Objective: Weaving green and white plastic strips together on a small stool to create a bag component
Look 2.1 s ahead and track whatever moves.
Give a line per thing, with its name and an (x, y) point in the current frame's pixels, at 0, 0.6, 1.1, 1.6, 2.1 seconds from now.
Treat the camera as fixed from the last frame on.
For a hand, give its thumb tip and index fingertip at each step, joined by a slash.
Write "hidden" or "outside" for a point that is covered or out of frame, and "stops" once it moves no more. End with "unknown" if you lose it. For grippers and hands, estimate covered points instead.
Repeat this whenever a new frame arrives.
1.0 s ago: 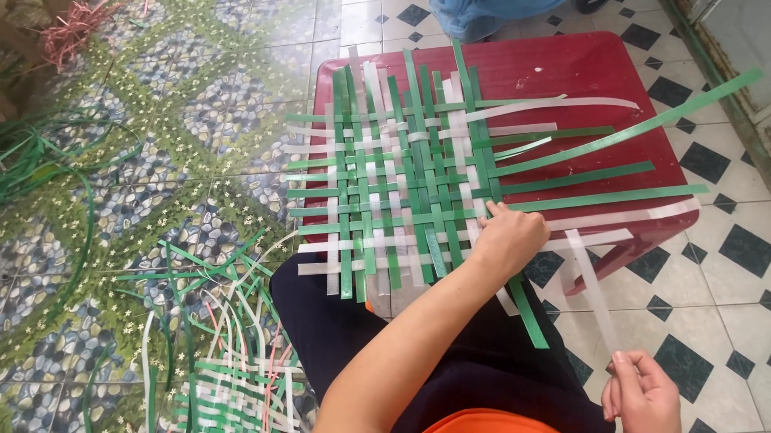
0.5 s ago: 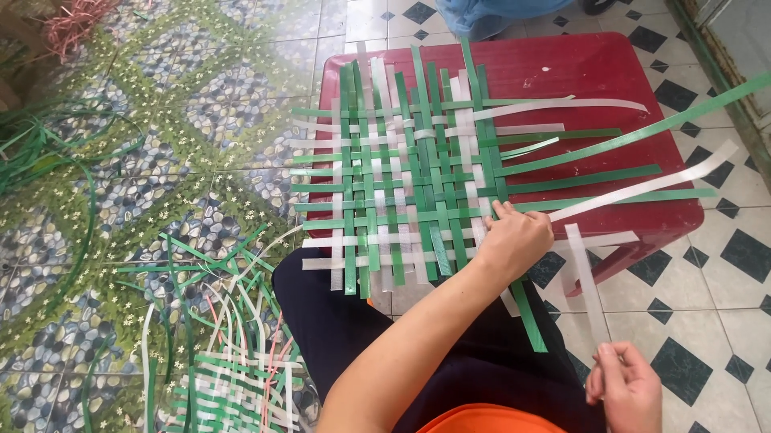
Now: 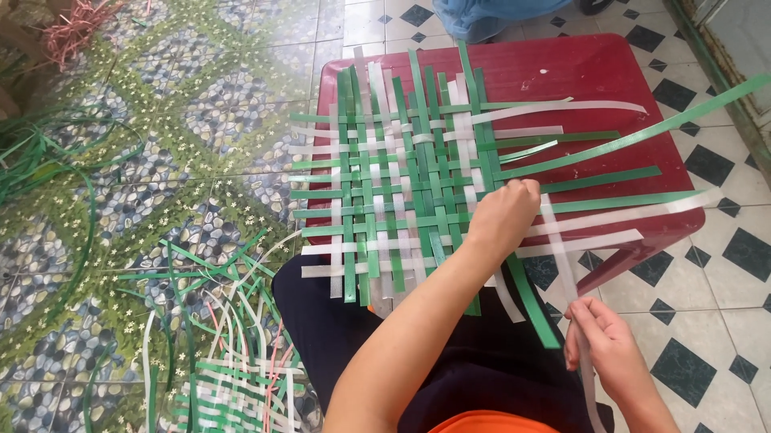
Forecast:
loose white plastic strip: (567, 277) (562, 266) (561, 263) (552, 251) (553, 254)
left hand: (509, 208)/(520, 203) (512, 193)/(516, 197) (503, 193)/(515, 194) (513, 199)/(519, 197) (513, 195)/(516, 191)
right hand: (574, 303)/(566, 325) (574, 305)/(558, 319) (568, 291)/(552, 303) (557, 272)/(547, 280) (559, 284)/(552, 283)

